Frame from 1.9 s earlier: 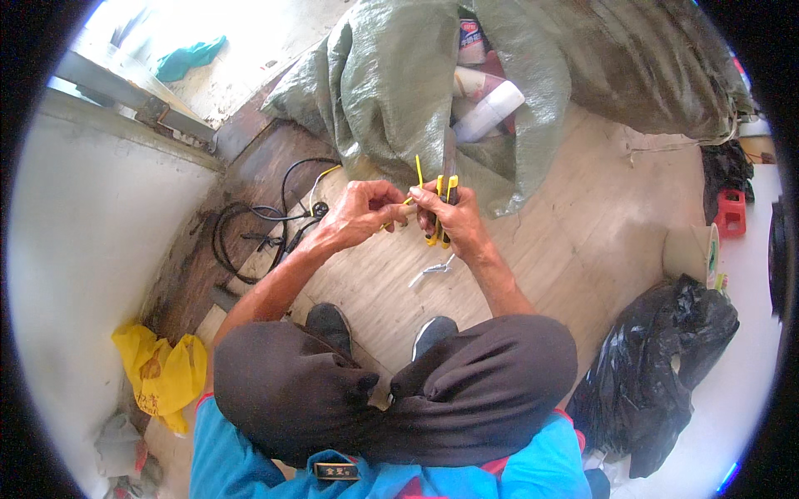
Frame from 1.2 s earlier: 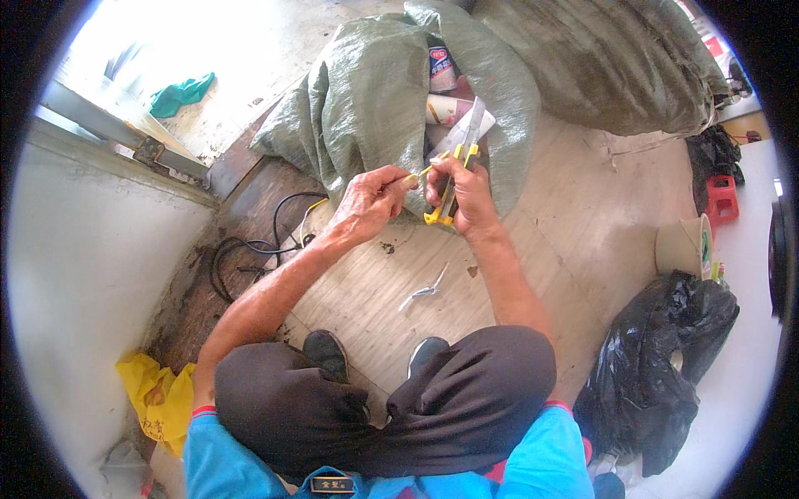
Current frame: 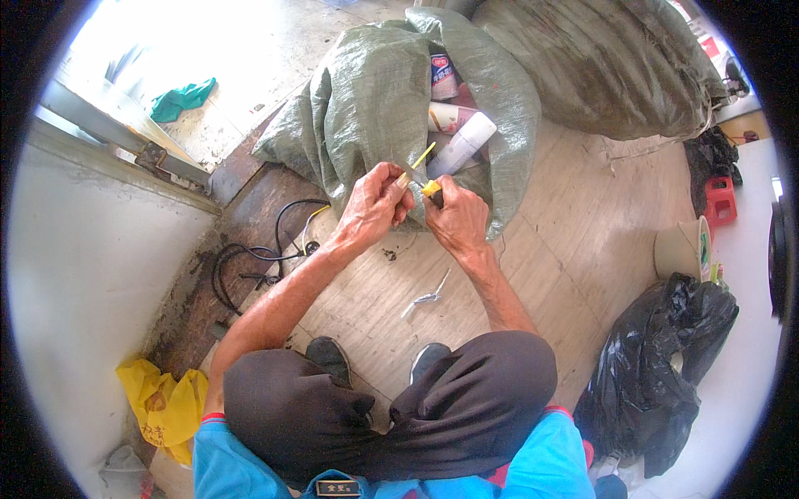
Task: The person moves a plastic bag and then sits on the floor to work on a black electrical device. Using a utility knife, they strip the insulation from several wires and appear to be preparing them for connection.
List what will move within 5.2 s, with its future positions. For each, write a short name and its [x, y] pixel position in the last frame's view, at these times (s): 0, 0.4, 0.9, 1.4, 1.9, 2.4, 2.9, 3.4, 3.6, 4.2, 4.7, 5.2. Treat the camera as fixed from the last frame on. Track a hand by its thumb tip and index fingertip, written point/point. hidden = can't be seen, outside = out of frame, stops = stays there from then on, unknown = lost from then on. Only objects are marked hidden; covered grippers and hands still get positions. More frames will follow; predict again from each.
yellow and black utility knife: [431, 188] [432, 189] [433, 190] [433, 184] [438, 178] [434, 178] [433, 178] [436, 178] [437, 177] [432, 179] [453, 162] [467, 173]
short yellow wire: [416, 165] [417, 166] [419, 166] [415, 165] [412, 167] [408, 167] [410, 163] [412, 166] [412, 167] [404, 163] [407, 162] [394, 175]
left hand: [406, 178]/[409, 182] [407, 180]/[410, 185] [408, 181]/[409, 189] [403, 181]/[404, 186] [406, 176]/[413, 179] [393, 167]/[413, 181] [404, 170]/[408, 193] [403, 171]/[404, 196] [401, 171]/[405, 196] [395, 172]/[406, 193] [394, 174]/[402, 201] [387, 183]/[405, 196]
right hand: [426, 197]/[439, 189] [426, 200]/[439, 192] [431, 195]/[440, 189] [431, 195]/[440, 180] [440, 186]/[446, 174] [432, 188]/[441, 174] [431, 184]/[440, 175] [433, 178]/[440, 170] [434, 176]/[444, 169] [424, 187]/[433, 182] [452, 173]/[463, 168] [451, 175]/[457, 181]

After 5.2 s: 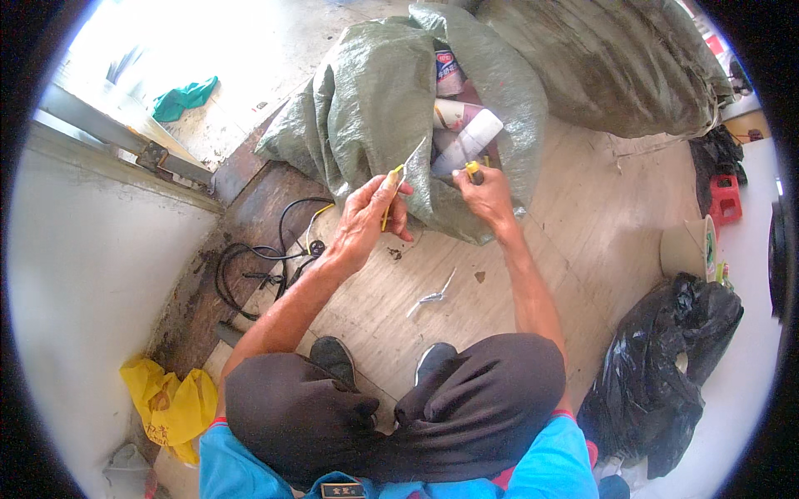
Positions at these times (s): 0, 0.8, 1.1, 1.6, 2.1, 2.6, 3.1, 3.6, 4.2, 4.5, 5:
yellow and black utility knife: [473, 170] [463, 182] [473, 173] [472, 159] [436, 191] [437, 191] [437, 191] [437, 191] [444, 182] [443, 177] [452, 178]
short yellow wire: [399, 172] [393, 168] [397, 186] [421, 195] [407, 175] stops
left hand: [392, 181]/[410, 194] [389, 186]/[398, 193] [390, 203]/[388, 188] [407, 206]/[403, 201] [404, 182]/[403, 185] [404, 189]/[406, 186] [406, 188]/[403, 192] [402, 187]/[403, 187] [406, 184]/[403, 188] [404, 182]/[407, 179] [407, 186]/[405, 190]
right hand: [457, 172]/[463, 178] [430, 195]/[432, 193] [448, 189]/[451, 194] [444, 172]/[447, 178] [430, 201]/[440, 188] [432, 201]/[441, 191] [433, 200]/[443, 192] [434, 199]/[444, 191] [444, 188]/[449, 180] [443, 183]/[448, 175] [451, 185]/[460, 183]

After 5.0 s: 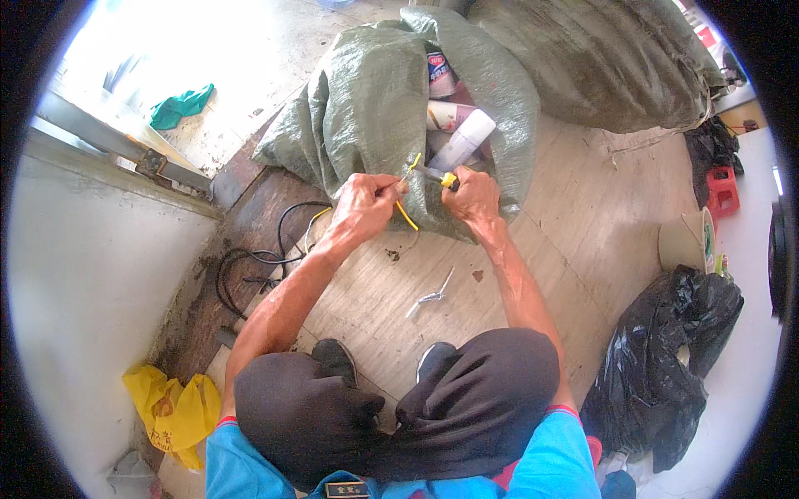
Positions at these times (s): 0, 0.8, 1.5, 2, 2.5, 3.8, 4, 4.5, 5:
yellow and black utility knife: [447, 180] [444, 176] [484, 160] [464, 173] [465, 179] [476, 173] [473, 172] [468, 174] [428, 199]
short yellow wire: [402, 182] [400, 184] [392, 224] [395, 203] [403, 196] [429, 195] [429, 194] [430, 198] [401, 168]
left hand: [402, 189]/[401, 192] [400, 188]/[400, 186] [398, 204]/[397, 206] [397, 192]/[407, 193] [389, 192]/[400, 195] [412, 219]/[409, 205] [416, 220]/[411, 208] [417, 210]/[418, 220] [388, 184]/[400, 196]
right hand: [447, 187]/[455, 184] [444, 182]/[453, 178] [477, 166]/[487, 171] [441, 174]/[442, 191] [437, 176]/[434, 185] [444, 171]/[453, 176] [440, 173]/[449, 181] [437, 170]/[437, 187] [419, 207]/[430, 197]

